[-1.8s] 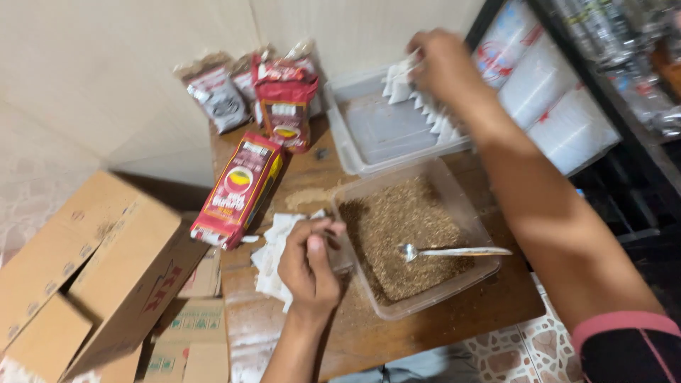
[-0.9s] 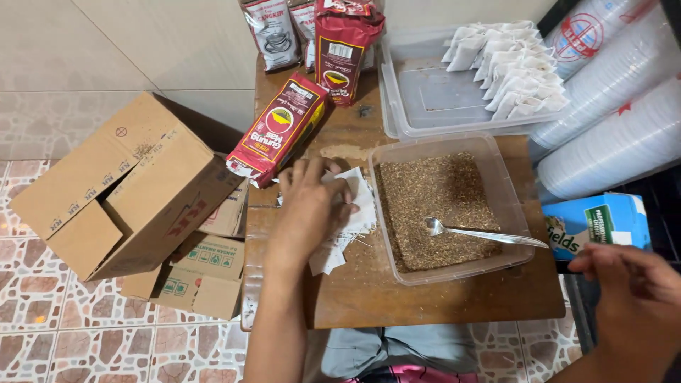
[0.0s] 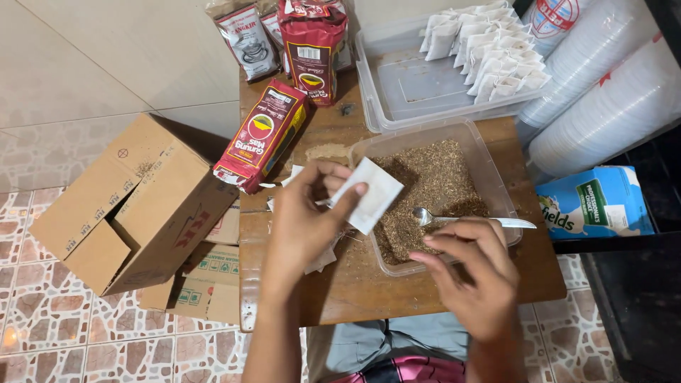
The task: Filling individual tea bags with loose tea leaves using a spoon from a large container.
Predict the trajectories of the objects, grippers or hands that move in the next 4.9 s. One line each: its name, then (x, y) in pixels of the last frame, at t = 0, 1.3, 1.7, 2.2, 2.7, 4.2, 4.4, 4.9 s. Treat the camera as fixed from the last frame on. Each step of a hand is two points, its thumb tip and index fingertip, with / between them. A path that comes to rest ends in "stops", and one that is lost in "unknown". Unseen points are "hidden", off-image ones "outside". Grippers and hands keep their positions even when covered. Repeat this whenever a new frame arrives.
long metal spoon: (470, 220) (470, 220) (470, 220) (470, 220) (470, 224) (527, 225) (563, 226) (544, 235)
white drawstring tea bag: (366, 195) (441, 242) (440, 246) (427, 242) (399, 216) (389, 223) (407, 222) (420, 231)
left hand: (362, 189)/(352, 177) (452, 253)/(437, 209) (445, 250)/(441, 215) (428, 241)/(430, 215) (404, 220)/(401, 195) (389, 234)/(383, 201) (404, 234)/(398, 199) (420, 242)/(418, 203)
right hand: (411, 256)/(429, 239) (444, 256)/(464, 249) (440, 255)/(451, 252) (441, 259)/(462, 245) (507, 234)/(516, 216) (604, 227)/(573, 232) (670, 229)/(619, 239) (643, 228)/(594, 236)

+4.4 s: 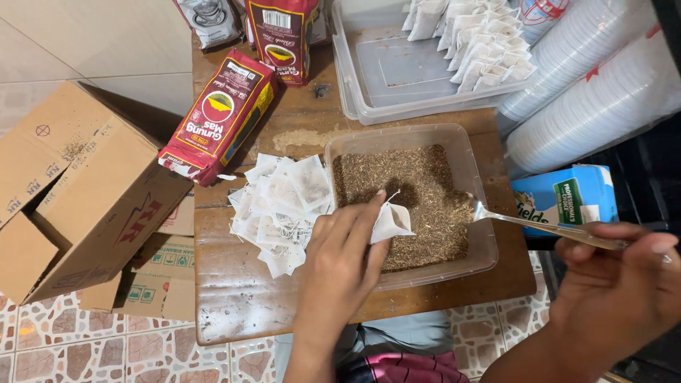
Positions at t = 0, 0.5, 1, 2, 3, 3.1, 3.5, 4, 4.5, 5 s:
long metal spoon: (553, 229) (535, 239) (509, 239) (513, 230) (519, 234) (520, 239) (497, 252) (481, 280) (531, 267) (432, 226)
white drawstring tea bag: (390, 222) (404, 231) (405, 241) (350, 228) (367, 232) (370, 233) (382, 238) (403, 251) (389, 244) (334, 231)
left hand: (387, 235)/(382, 196) (403, 243)/(403, 201) (385, 258)/(408, 214) (373, 214)/(359, 212) (364, 240)/(363, 213) (356, 250)/(365, 211) (357, 257)/(377, 213) (375, 263)/(396, 230) (404, 235)/(387, 239) (362, 213)/(343, 229)
right hand: (662, 236)/(605, 241) (640, 235)/(582, 239) (576, 216)/(529, 224) (588, 232)/(561, 231) (612, 241)/(568, 234) (625, 249)/(571, 238) (590, 258)/(548, 252) (522, 286)/(483, 275) outside/(593, 309) (476, 229)/(454, 223)

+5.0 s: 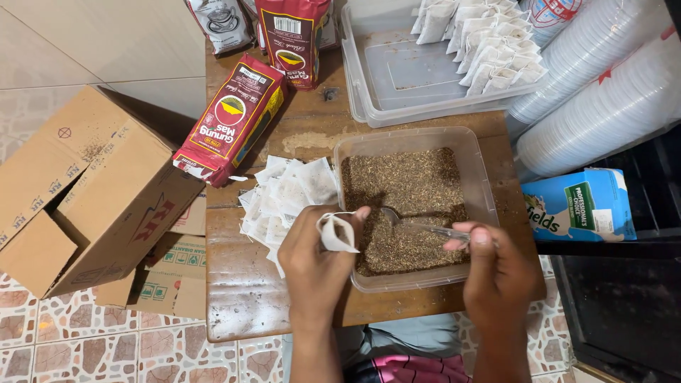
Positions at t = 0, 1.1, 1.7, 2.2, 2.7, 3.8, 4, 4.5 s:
long metal spoon: (436, 229) (520, 240) (519, 256) (445, 240) (508, 231) (525, 236) (464, 229) (480, 236)
white drawstring tea bag: (337, 233) (423, 223) (409, 214) (352, 197) (377, 211) (374, 212) (368, 207) (371, 206)
left hand: (366, 215)/(347, 231) (419, 244)/(421, 195) (411, 229)/(409, 194) (363, 205)/(343, 162) (392, 228)/(359, 169) (386, 225)/(369, 172) (384, 218)/(360, 166) (377, 218)/(364, 166)
right hand: (480, 233)/(458, 226) (613, 247)/(570, 244) (612, 315)/(560, 276) (496, 241)/(467, 239) (593, 235)/(563, 242) (648, 283)/(602, 258) (516, 233)/(494, 224) (553, 235)/(529, 231)

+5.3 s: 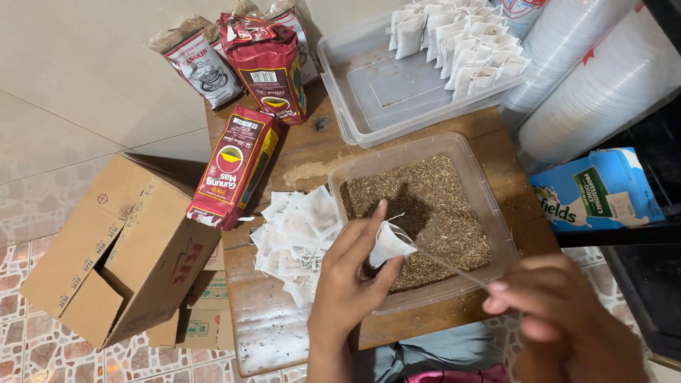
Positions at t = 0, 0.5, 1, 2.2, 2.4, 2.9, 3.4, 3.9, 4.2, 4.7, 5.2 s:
long metal spoon: (460, 272) (512, 241) (468, 254) (514, 261) (503, 226) (472, 252) (524, 243) (466, 294) (509, 276) (441, 251) (528, 238)
white drawstring tea bag: (389, 244) (358, 234) (356, 227) (386, 248) (369, 238) (372, 241) (383, 247) (386, 247) (385, 249) (355, 234) (374, 238)
left hand: (402, 255)/(382, 205) (373, 239)/(342, 192) (367, 235)/(325, 189) (405, 265)/(372, 203) (383, 254)/(359, 202) (377, 250)/(368, 203) (382, 259)/(380, 208) (394, 261)/(381, 203) (392, 264)/(380, 203) (369, 244)/(342, 193) (380, 255)/(369, 210)
right hand: (535, 320)/(495, 293) (607, 250)/(578, 257) (531, 238)/(511, 241) (610, 297)/(573, 271) (581, 232)/(557, 229) (526, 236)/(506, 236) (634, 238)/(590, 241) (517, 331)/(489, 298) (647, 325)/(587, 305) (482, 248)/(469, 247) (624, 229)/(591, 232)

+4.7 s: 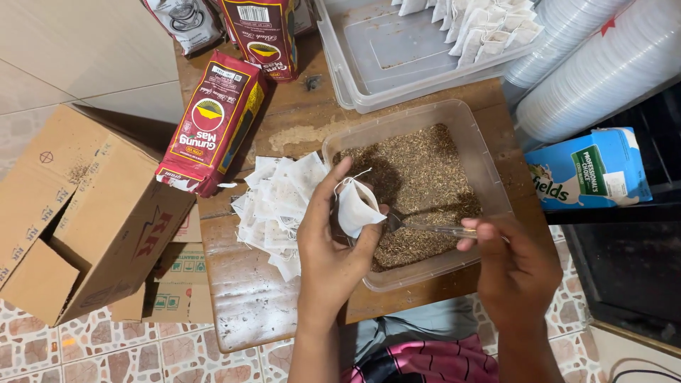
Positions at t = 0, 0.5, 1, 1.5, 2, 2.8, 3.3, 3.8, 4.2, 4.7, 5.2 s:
long metal spoon: (442, 229) (537, 218) (520, 235) (509, 283) (493, 231) (555, 232) (555, 282) (557, 305) (567, 312) (546, 225) (506, 226)
white drawstring tea bag: (358, 209) (376, 213) (390, 218) (389, 224) (369, 217) (382, 217) (387, 226) (386, 228) (385, 229) (382, 229) (378, 231)
left hand: (371, 219)/(346, 162) (381, 232)/(373, 183) (400, 233)/(388, 181) (395, 236)/(390, 183) (378, 231)/(368, 176) (387, 227)/(386, 184) (391, 236)/(400, 193) (390, 236)/(395, 204) (386, 238)/(392, 210) (387, 237)/(388, 210) (402, 226)/(388, 205)
right hand: (485, 227)/(470, 225) (631, 210)/(592, 213) (574, 225)/(546, 227) (553, 334)/(533, 294) (540, 223)/(523, 222) (650, 235)/(603, 237) (532, 298)/(506, 271) (613, 348)/(567, 300) (602, 333)/(560, 298) (626, 206)/(590, 208) (527, 202)/(526, 222)

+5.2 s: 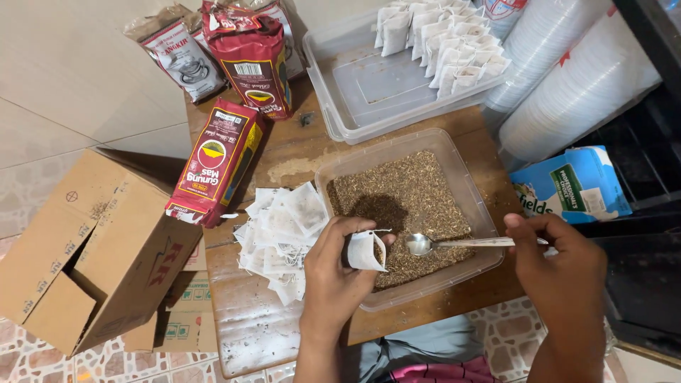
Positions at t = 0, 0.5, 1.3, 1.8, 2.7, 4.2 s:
long metal spoon: (476, 243) (441, 249) stops
white drawstring tea bag: (366, 251) (365, 251) (408, 264) (411, 267) (405, 286) (440, 226)
left hand: (389, 246)/(374, 227) (389, 240)/(371, 225) (393, 269)/(395, 253) (395, 269)/(395, 262) (419, 285)/(409, 271) (304, 264)/(308, 243)
right hand: (510, 219)/(512, 237) (491, 246)/(495, 247) (453, 256)/(435, 256) (464, 265)/(435, 265) (430, 274)/(425, 273) (474, 218)/(463, 217)

